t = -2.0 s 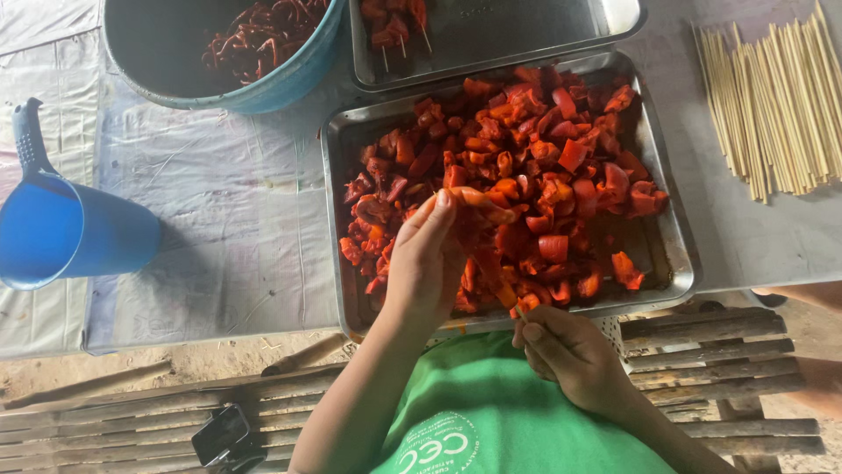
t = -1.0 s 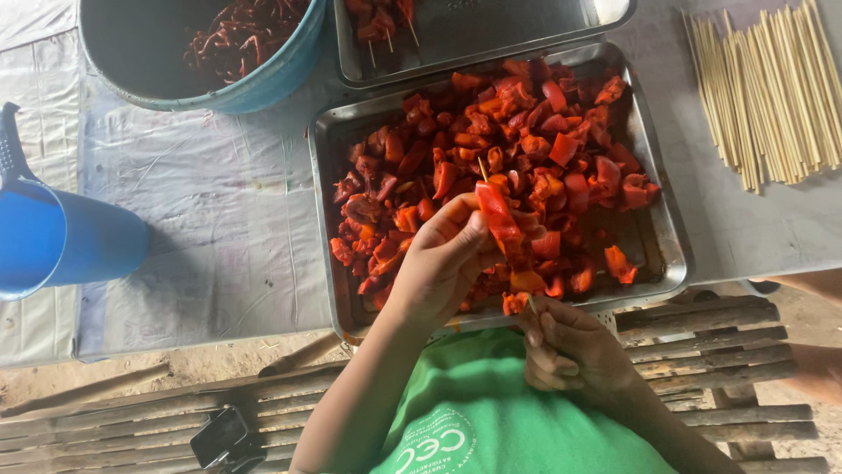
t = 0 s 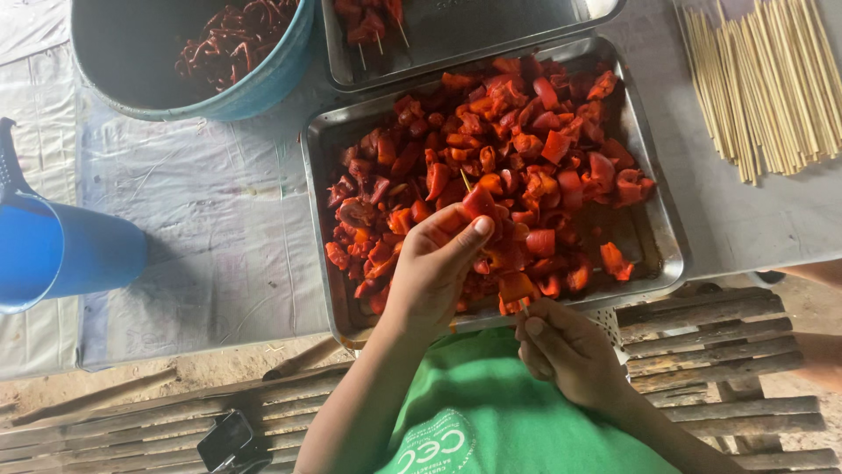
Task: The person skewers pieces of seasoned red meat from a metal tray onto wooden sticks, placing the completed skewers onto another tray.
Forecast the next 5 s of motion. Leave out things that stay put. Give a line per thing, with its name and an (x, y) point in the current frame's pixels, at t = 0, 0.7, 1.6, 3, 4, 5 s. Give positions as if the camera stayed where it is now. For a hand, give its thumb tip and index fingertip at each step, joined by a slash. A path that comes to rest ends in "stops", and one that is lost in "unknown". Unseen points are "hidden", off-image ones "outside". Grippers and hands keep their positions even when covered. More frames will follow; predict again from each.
wooden skewer with red meat: (501, 253) (512, 239) (636, 192) (489, 258) (492, 258) (503, 242)
flat red meat piece: (480, 207) (491, 193) (635, 141) (470, 226) (476, 229) (489, 216)
curved red meat piece: hidden hidden hidden (418, 166) (441, 178) (468, 170)
left hand: (483, 220)/(498, 209) (494, 204)/(506, 201) (571, 186)/(572, 175) (418, 148)/(435, 149) (445, 169)/(461, 188) (416, 205)/(434, 193)
right hand: (535, 321)/(525, 339) (548, 323)/(533, 338) (637, 287)/(614, 296) (538, 340)/(530, 360) (535, 343)/(533, 363) (544, 326)/(531, 341)

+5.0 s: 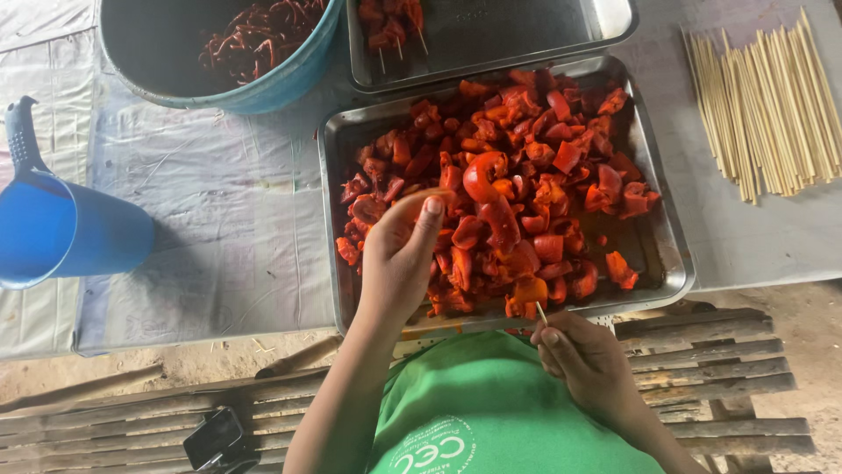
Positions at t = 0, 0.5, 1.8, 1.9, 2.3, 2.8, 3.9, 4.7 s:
wooden skewer with red meat: (512, 248) (504, 253) (500, 234) (499, 234) (490, 251) (500, 250) (515, 232) (512, 239)
flat red meat piece: (500, 221) (487, 222) (476, 195) (477, 196) (471, 221) (496, 230) (504, 211) (507, 223)
curved red meat piece: (482, 175) (460, 188) (453, 156) (458, 153) (447, 173) (452, 171) (479, 149) (468, 157)
left hand: (435, 203)/(451, 194) (480, 226)/(502, 212) (468, 221)/(502, 214) (456, 208)/(483, 192) (456, 176)/(497, 178) (487, 202)/(515, 215) (540, 259)/(555, 248) (486, 193)/(518, 189)
right hand: (549, 332)/(536, 346) (540, 330)/(529, 346) (546, 310)/(529, 332) (546, 309)/(531, 335) (539, 322)/(527, 348) (544, 317)/(536, 343) (551, 310)/(537, 329) (554, 314)/(540, 334)

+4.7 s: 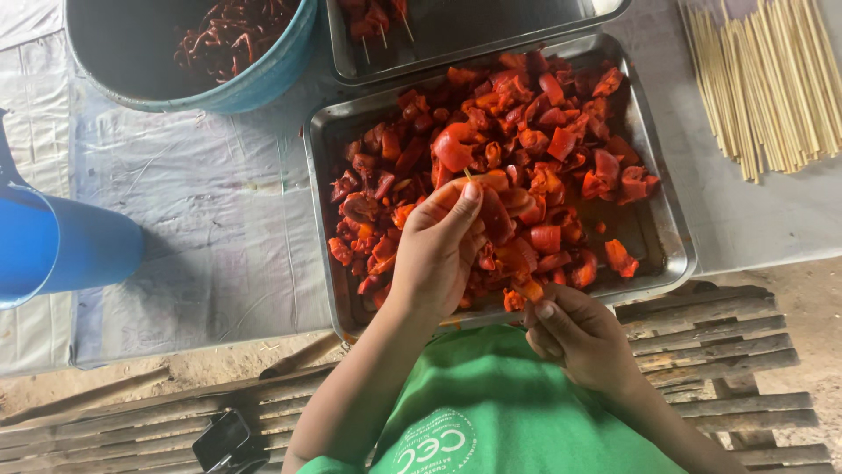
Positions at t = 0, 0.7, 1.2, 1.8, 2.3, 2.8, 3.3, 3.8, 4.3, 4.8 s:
wooden skewer with red meat: (500, 230) (475, 253) (478, 267) (481, 256) (490, 254) (491, 247) (487, 246) (479, 248) (483, 245) (492, 244)
flat red meat piece: (493, 215) (471, 249) (472, 257) (477, 248) (485, 245) (488, 242) (486, 244) (477, 246) (481, 241) (491, 240)
curved red meat piece: (453, 146) (426, 179) (445, 193) (451, 196) (469, 199) (454, 178) (447, 177) (437, 192) (453, 204) (462, 185)
left hand: (470, 185)/(503, 179) (398, 127)/(434, 157) (416, 155)/(443, 181) (431, 173)/(467, 179) (443, 183)/(488, 195) (452, 188)/(472, 175) (441, 176)/(474, 169) (389, 153)/(438, 155) (420, 163)/(449, 170) (469, 207)/(488, 190)
right hand: (547, 303)/(534, 325) (524, 328)/(522, 349) (517, 336)/(527, 357) (520, 323)/(520, 347) (531, 318)/(523, 341) (536, 317)/(523, 339) (532, 319)/(519, 343) (533, 318)/(523, 343) (529, 313)/(523, 338) (537, 311)/(512, 326)

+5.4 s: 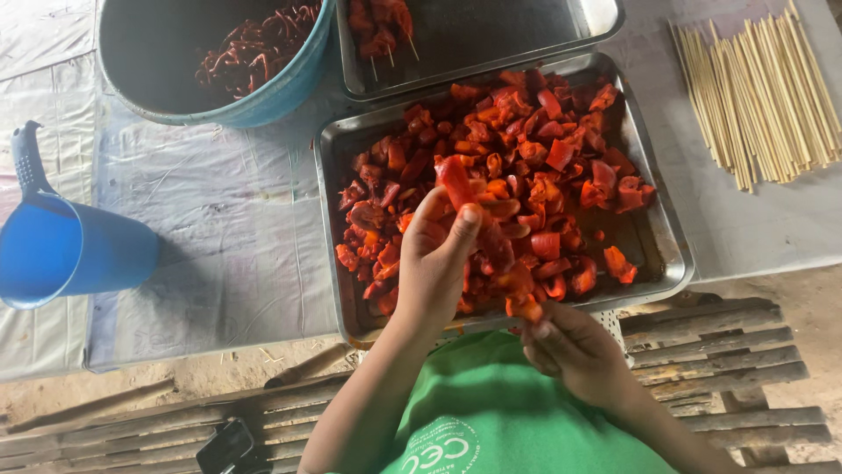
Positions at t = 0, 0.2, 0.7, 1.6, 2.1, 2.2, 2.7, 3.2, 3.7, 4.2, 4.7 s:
wooden skewer with red meat: (495, 246) (527, 174) outside outside (433, 5) stops
flat red meat piece: (495, 244) (527, 167) outside outside outside outside outside hidden hidden hidden hidden
curved red meat piece: (458, 184) (493, 103) outside outside outside outside outside hidden hidden hidden hidden
thin wooden skewer: hidden hidden hidden hidden hidden hidden hidden hidden (837, 85) (577, 251) (509, 277)
small red meat piece: hidden hidden hidden hidden hidden hidden hidden hidden (492, 213) (479, 212) (474, 200)
left hand: (472, 208)/(474, 186) (435, 212)/(460, 181) (383, 243)/(393, 210) (366, 234)/(383, 223) (367, 256)/(382, 245) (384, 251)/(391, 241) (480, 267)/(483, 226) (487, 241)/(478, 216) (501, 222)/(498, 219) (480, 211)/(493, 205) (467, 200)/(484, 182)
right hand: (543, 323)/(529, 344) (575, 264)/(542, 258) outside (450, 18)/(456, 12) (618, 35)/(651, 35) (716, 70)/(747, 82) (779, 157)/(785, 166) (765, 158)/(769, 168) (816, 171)/(814, 170) (591, 342)/(579, 344) (560, 356)/(549, 356)

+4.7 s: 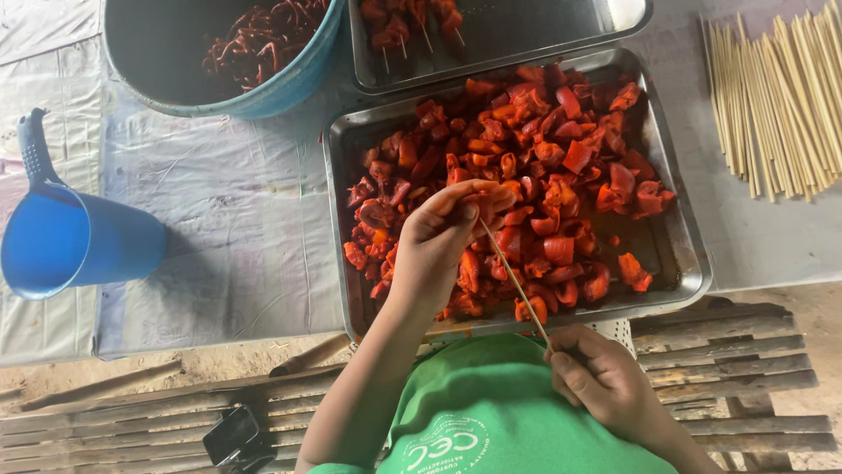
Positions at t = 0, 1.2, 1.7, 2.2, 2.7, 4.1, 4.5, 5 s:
thin wooden skewer: (513, 279) (521, 285) (519, 285) (516, 280) (511, 279) (513, 236) (504, 236) (506, 251)
small red meat piece: (482, 203) (484, 224) (479, 222) (481, 214) (477, 215) (509, 228) (504, 233) (489, 214)
left hand: (474, 202)/(492, 186) (482, 212)/(483, 203) (471, 205)/(475, 212) (485, 204)/(508, 224) (463, 197)/(488, 218) (502, 232)/(533, 230) (505, 231)/(534, 228) (482, 208)/(508, 213)
right hand: (560, 361)/(549, 361) (554, 352)/(547, 349) (553, 354)/(546, 351) (553, 351)/(544, 347) (545, 351)/(544, 340) (551, 310)/(542, 310) (549, 308)/(537, 308) (548, 334)/(541, 331)

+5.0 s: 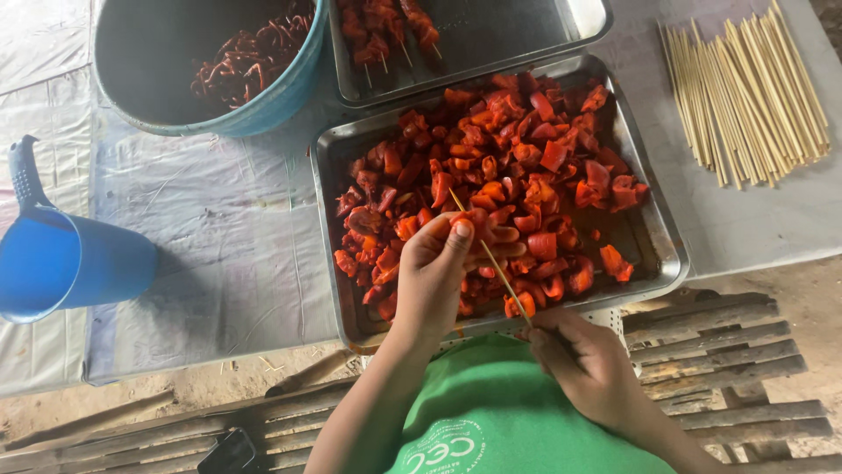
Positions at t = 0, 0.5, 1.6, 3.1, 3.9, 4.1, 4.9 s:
thin wooden skewer: (492, 259) (508, 230) (502, 226) (497, 277) (493, 283) stops
small red meat piece: (471, 224) (513, 244) (507, 243) (434, 199) (431, 203) (428, 203) (435, 210)
left hand: (464, 219)/(489, 223) (507, 249)/(534, 243) (506, 253)/(513, 240) (427, 200)/(443, 197) (427, 201)/(444, 196) (421, 201)/(440, 194) (428, 209)/(446, 203)
right hand: (537, 339)/(530, 337) (544, 318)/(535, 320) (541, 313)/(531, 321) (547, 355)/(542, 355) stops

